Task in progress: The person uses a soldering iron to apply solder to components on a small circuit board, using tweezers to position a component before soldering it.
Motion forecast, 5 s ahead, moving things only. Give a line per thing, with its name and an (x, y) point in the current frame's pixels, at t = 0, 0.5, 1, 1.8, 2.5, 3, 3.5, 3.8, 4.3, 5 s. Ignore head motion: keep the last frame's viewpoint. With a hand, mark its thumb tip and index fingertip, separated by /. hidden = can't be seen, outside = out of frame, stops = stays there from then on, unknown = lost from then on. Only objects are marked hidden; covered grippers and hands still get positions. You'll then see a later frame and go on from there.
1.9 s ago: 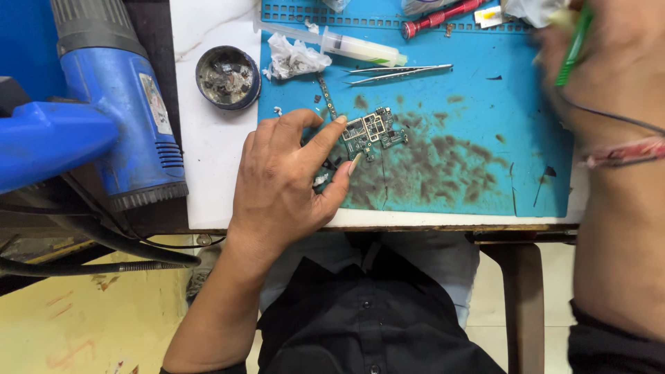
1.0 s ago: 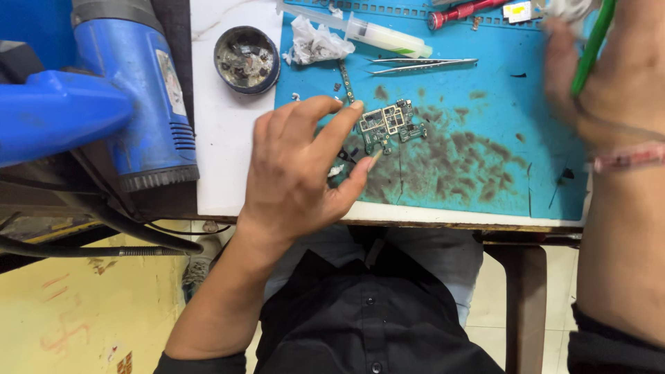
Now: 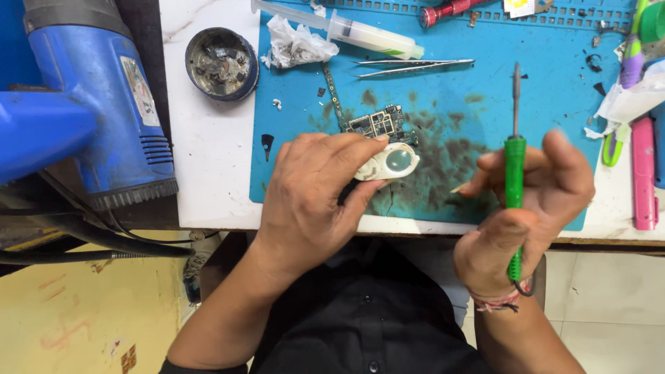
green soldering iron: (514, 175) (484, 218) (475, 216) (468, 215) stops
white magnifying loupe: (388, 162) (390, 154) (390, 149) stops
left hand: (385, 183)/(384, 139) (392, 174)/(382, 132) (393, 167)/(382, 129) stops
right hand: (471, 185)/(510, 154) (466, 192)/(476, 183) (453, 193)/(471, 185) (442, 194)/(462, 184) (442, 190)/(461, 182) stops

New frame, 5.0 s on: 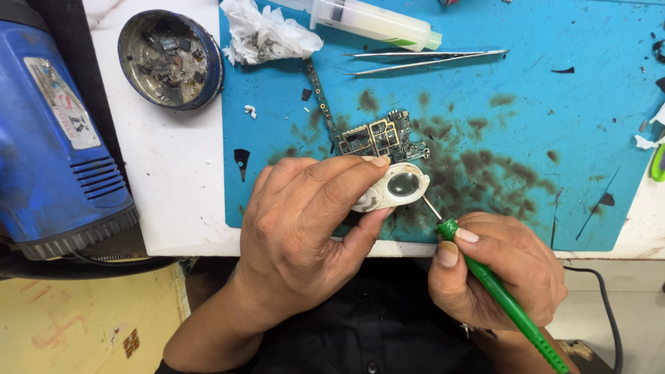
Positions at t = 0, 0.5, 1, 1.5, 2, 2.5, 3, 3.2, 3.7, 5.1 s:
green soldering iron: (477, 269) (476, 269) (475, 270) (540, 254) (575, 287) (494, 273) (484, 271) stops
right hand: (448, 231)/(474, 228) (448, 231)/(474, 227) (446, 231)/(473, 227) (510, 226)/(533, 217) (518, 265)/(523, 259) (469, 242)/(492, 235) (460, 241)/(484, 232) (457, 239)/(482, 232) stops

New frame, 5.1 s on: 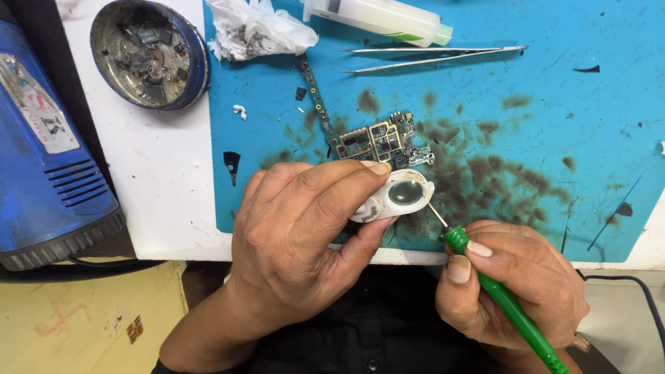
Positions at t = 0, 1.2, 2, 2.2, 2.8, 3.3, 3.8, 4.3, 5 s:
right hand: (458, 245)/(487, 242) (457, 247)/(485, 242) (457, 263)/(480, 253) (455, 260)/(479, 251) (453, 258)/(479, 249) (452, 258)/(479, 250) (453, 258)/(479, 248) (455, 258)/(481, 249) (468, 263)/(493, 253)

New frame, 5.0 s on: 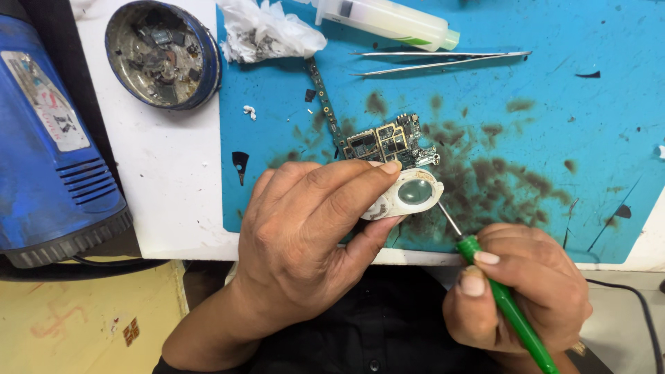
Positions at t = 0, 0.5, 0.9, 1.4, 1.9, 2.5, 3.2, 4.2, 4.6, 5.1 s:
green soldering iron: (496, 286) (519, 203) (484, 208) (460, 189) (429, 207) (527, 184) (535, 232) (492, 264) (487, 265) (484, 260)
white magnifying loupe: (402, 194) (350, 174) (328, 187) (302, 186) (293, 185) (336, 196) (367, 221) (364, 201) stops
small green circuit board: (386, 142) (386, 142) (404, 158) (387, 155) (367, 164) (428, 147) (416, 140) stops
left hand: (402, 216)/(395, 165) (371, 206)/(338, 150) (351, 217)/(311, 166) (334, 216)/(288, 170) (324, 215)/(272, 170) (352, 224)/(308, 180) (372, 237)/(356, 197) (374, 219)/(355, 179) stops
right hand: (472, 259)/(497, 248) (485, 205)/(506, 174) (421, 208)/(436, 190) (403, 206)/(429, 173) (370, 218)/(398, 192) (431, 202)/(498, 172) (504, 210)/(520, 189) (456, 234)/(473, 222) (450, 239)/(470, 227) (449, 235)/(465, 225)

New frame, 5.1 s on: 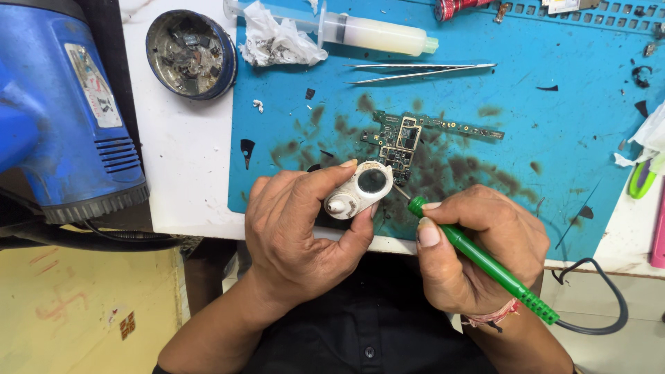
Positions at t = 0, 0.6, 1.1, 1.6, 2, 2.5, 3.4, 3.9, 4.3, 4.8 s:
green soldering iron: (456, 238) (457, 240) (456, 239) (460, 240) (458, 239) (458, 237) (482, 224) (473, 236) (464, 232) (461, 232)
right hand: (428, 217)/(441, 209) (425, 218)/(442, 210) (429, 220)/(443, 210) (431, 215)/(444, 207) (429, 215)/(442, 206) (430, 213)/(444, 205) (459, 204)/(483, 191) (442, 204)/(466, 203) (433, 200)/(453, 199) (430, 200)/(454, 198)

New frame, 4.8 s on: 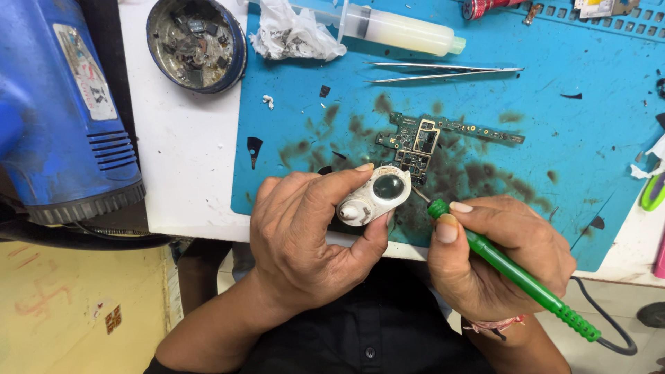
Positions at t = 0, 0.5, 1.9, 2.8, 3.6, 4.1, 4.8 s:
green soldering iron: (480, 245) (480, 245) (480, 247) (480, 248) (506, 252) (493, 248) (489, 249)
white magnifying loupe: (375, 195) (375, 195) (376, 194) (376, 195) (290, 100) stops
right hand: (448, 210)/(473, 209) (448, 209)/(474, 210) (448, 209)/(471, 209) (450, 213)/(474, 213) (478, 219)/(495, 210) (464, 215)/(479, 210) (461, 216)/(476, 213)

